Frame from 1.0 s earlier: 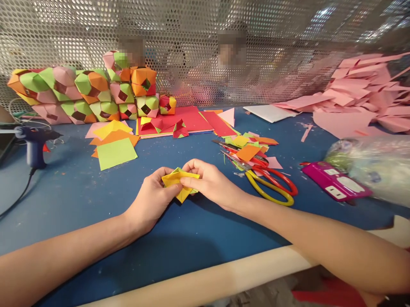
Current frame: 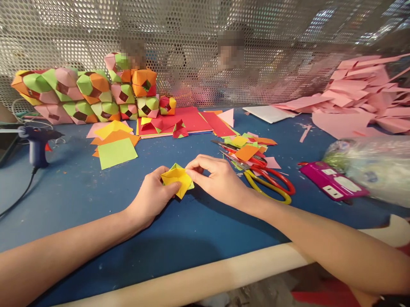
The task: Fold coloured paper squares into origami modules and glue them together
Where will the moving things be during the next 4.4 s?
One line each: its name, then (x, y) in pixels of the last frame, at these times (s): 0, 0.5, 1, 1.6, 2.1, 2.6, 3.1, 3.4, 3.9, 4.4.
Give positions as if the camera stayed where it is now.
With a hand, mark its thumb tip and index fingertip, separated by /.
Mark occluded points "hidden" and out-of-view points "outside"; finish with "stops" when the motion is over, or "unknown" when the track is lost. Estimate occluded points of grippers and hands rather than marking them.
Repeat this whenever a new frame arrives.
left hand: (178, 185)/(176, 182) (182, 185)/(179, 181) (183, 185)/(180, 181) (185, 176)/(188, 183) (179, 175)/(185, 182) (182, 180)/(181, 182) (179, 181)/(178, 181) (179, 181)/(180, 184) stops
right hand: (191, 170)/(189, 177) (185, 176)/(185, 175) (185, 178)/(184, 179) (187, 179)/(190, 183) (186, 174)/(187, 177) (186, 182)/(198, 185) (189, 176)/(189, 179) (190, 174)/(188, 179) (190, 173)/(183, 175) (187, 177)/(183, 179)

